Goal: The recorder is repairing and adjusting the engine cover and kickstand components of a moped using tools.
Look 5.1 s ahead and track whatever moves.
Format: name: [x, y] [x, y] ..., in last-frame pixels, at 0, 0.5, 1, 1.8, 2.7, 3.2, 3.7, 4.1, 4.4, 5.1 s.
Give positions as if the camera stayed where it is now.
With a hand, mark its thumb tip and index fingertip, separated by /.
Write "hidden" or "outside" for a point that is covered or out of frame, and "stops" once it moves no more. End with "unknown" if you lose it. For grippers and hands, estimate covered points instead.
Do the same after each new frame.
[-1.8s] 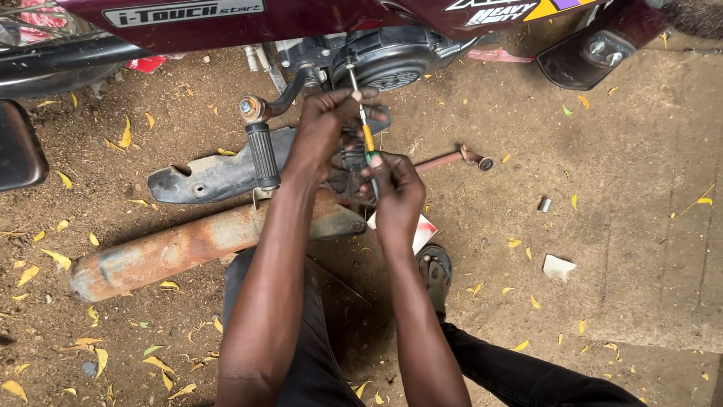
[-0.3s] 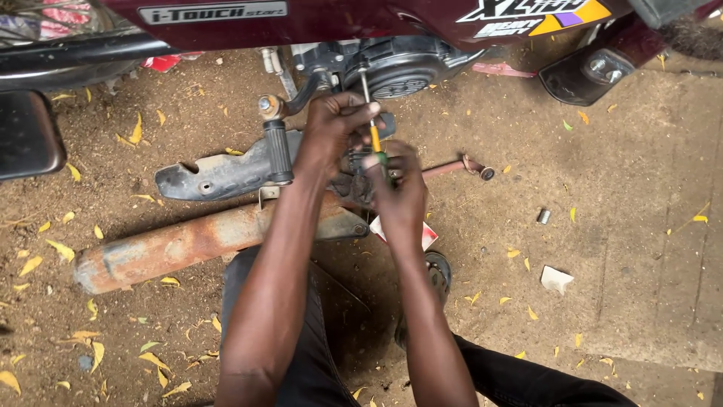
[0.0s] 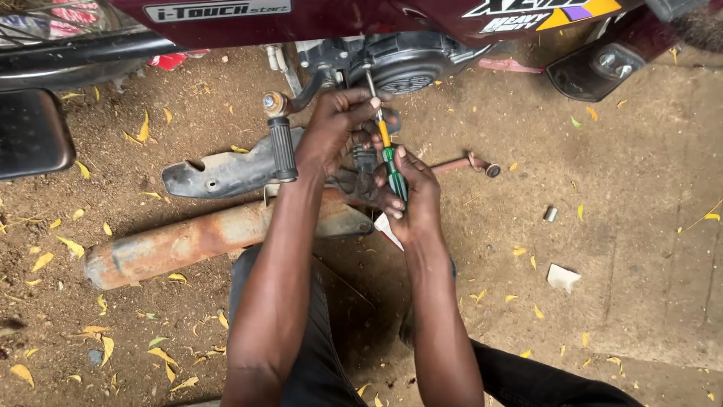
green and yellow screwdriver: [385, 137] [380, 139] [382, 135] [382, 137] [446, 143] [451, 134] [447, 130] stops
left hand: [377, 103]/[387, 103] [374, 100]/[382, 100] [370, 97]/[378, 98] [371, 91]/[383, 93] [399, 102]/[407, 77] [403, 84]/[436, 55] [428, 72]/[442, 53] [436, 65]/[441, 55] [432, 65]/[432, 59] [427, 63]/[425, 58]
right hand: [393, 157]/[381, 151] [391, 159]/[382, 139] [381, 165]/[389, 135] [389, 164]/[383, 137] [446, 164]/[450, 140] [450, 154]/[455, 131] [446, 150]/[451, 128] [445, 147]/[448, 126] [443, 148]/[448, 127] [457, 143]/[441, 132]

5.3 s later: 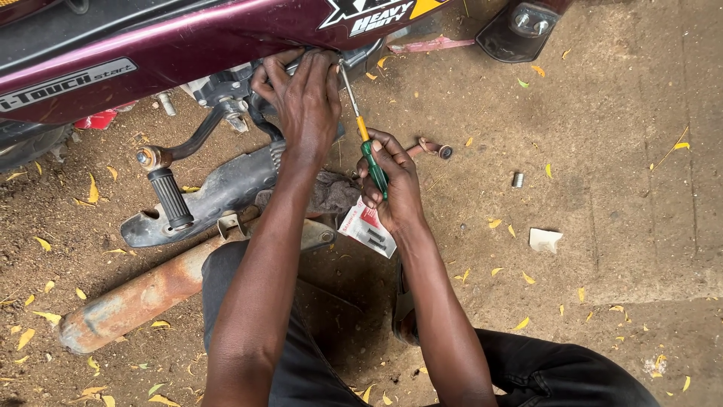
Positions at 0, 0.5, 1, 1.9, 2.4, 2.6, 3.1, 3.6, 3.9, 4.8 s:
left hand: [334, 66]/[330, 62] [331, 67]/[329, 61] [333, 66]/[331, 64] [330, 112]/[324, 100] [358, 141]/[362, 133] [355, 132]/[366, 129] [355, 124]/[366, 125] [356, 129]/[363, 125] [361, 123]/[363, 119] [359, 115]/[361, 109]
right hand: [376, 143]/[364, 133] [376, 144]/[367, 129] [375, 146]/[366, 130] [374, 141]/[375, 125] [363, 146]/[380, 133] [367, 144]/[374, 134] [365, 151]/[370, 146] [364, 152]/[374, 134] [372, 146]/[388, 126] [372, 144]/[388, 121]

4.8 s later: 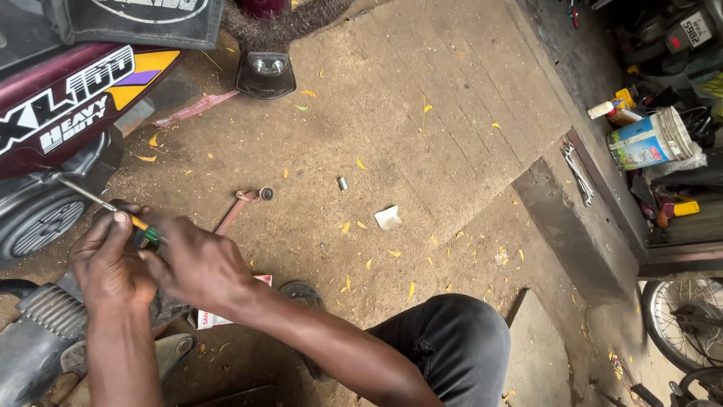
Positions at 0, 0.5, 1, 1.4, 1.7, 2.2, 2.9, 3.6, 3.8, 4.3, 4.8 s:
green and yellow screwdriver: [136, 222] [134, 220] [150, 227] [150, 226] [152, 229] [145, 229] [155, 253] [159, 248] [159, 248] [159, 246] [159, 242]
left hand: [126, 220]/[124, 213] [128, 221]/[133, 220] [145, 223]/[149, 213] [144, 217]/[152, 212] [141, 220]/[151, 214] [136, 226]/[146, 218] [144, 242]/[139, 231] [145, 241]/[132, 225] [144, 240]/[132, 225] [143, 238]/[134, 223] [147, 230]/[155, 228]
right hand: [154, 242]/[160, 211] [158, 250]/[155, 219] [163, 247]/[165, 233] [161, 247]/[165, 225] [167, 242]/[168, 237] [159, 241]/[155, 228] [165, 271]/[167, 254] [175, 269]/[172, 248] [174, 269]/[172, 248] [178, 264]/[172, 247] [173, 260]/[184, 241]

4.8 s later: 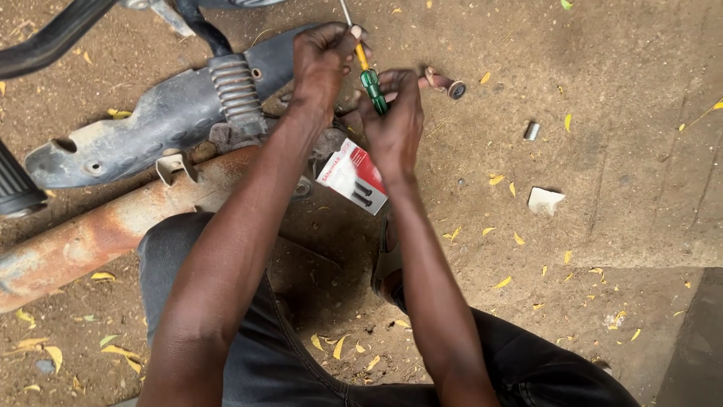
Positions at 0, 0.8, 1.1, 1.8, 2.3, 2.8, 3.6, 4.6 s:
green and yellow screwdriver: [361, 55] [364, 49] [366, 51] [370, 46] [366, 47] [361, 48] [359, 52] [290, 75]
left hand: [358, 33]/[365, 36] [370, 50]/[376, 44] [373, 49]/[372, 46] [382, 78]/[388, 69] [379, 78]/[385, 66] [375, 77]/[381, 75] [373, 72]/[367, 81] [291, 77]/[302, 86]
right hand: [363, 87]/[385, 74] [389, 70]/[376, 79] [384, 88]/[388, 77] [401, 72]/[382, 77] [403, 69]/[391, 67] [399, 70]/[385, 68] [391, 71]/[384, 60] [305, 111]/[312, 96]

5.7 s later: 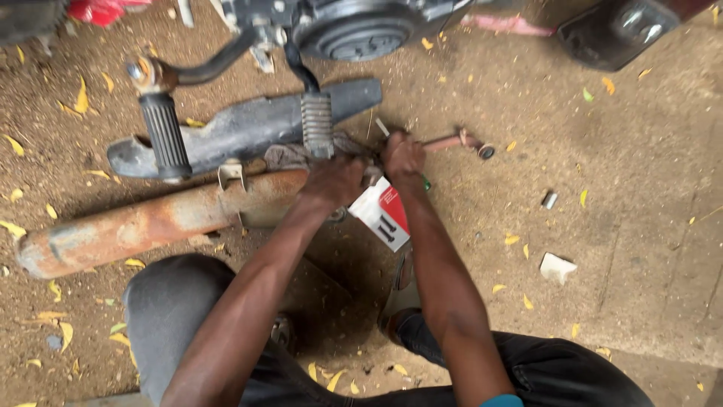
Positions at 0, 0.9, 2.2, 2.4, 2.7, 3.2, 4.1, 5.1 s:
green and yellow screwdriver: [401, 153] [389, 174] [378, 173] [376, 172] [375, 172] [359, 159] [329, 149] [333, 156]
left hand: [367, 174]/[360, 180] [386, 133]/[387, 130] [368, 123]/[368, 121] [368, 121]/[366, 118] [369, 122]/[367, 120] [347, 96]/[354, 97] [320, 83]/[329, 72] [324, 130]/[330, 115]
right hand: [390, 144]/[396, 148] [389, 136]/[387, 142] [368, 170]/[369, 147] [369, 172]/[370, 148] [370, 172]/[370, 149] [350, 171]/[355, 141] [333, 165]/[338, 147] [338, 156]/[332, 153]

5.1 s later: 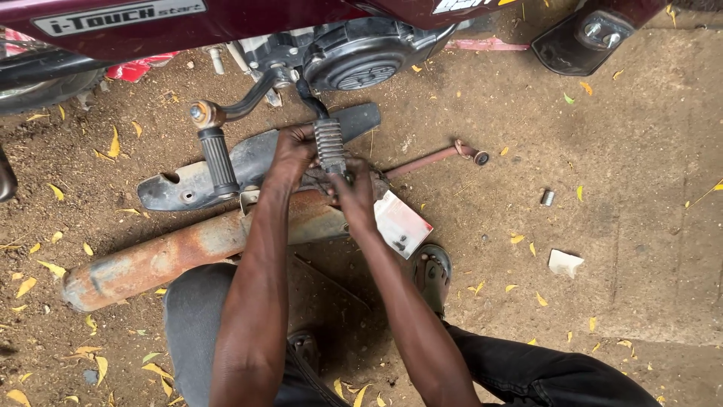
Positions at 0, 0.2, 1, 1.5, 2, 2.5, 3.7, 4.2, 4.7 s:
green and yellow screwdriver: [336, 170] [340, 172] [340, 162] [340, 149] [336, 152] [342, 156] [328, 168] stops
left hand: [326, 147]/[330, 133] [330, 156]/[331, 139] [330, 157]/[336, 146] [331, 158]/[325, 144] [328, 159]/[333, 150] [335, 161]/[338, 150] [328, 167]/[322, 142] stops
right hand: [340, 169]/[334, 167] [344, 169]/[344, 162] [343, 159]/[342, 156] [357, 144]/[343, 156] [359, 149]/[343, 149] [365, 142]/[343, 155] [327, 180]/[326, 167] [322, 184]/[329, 171] [331, 174]/[328, 173]

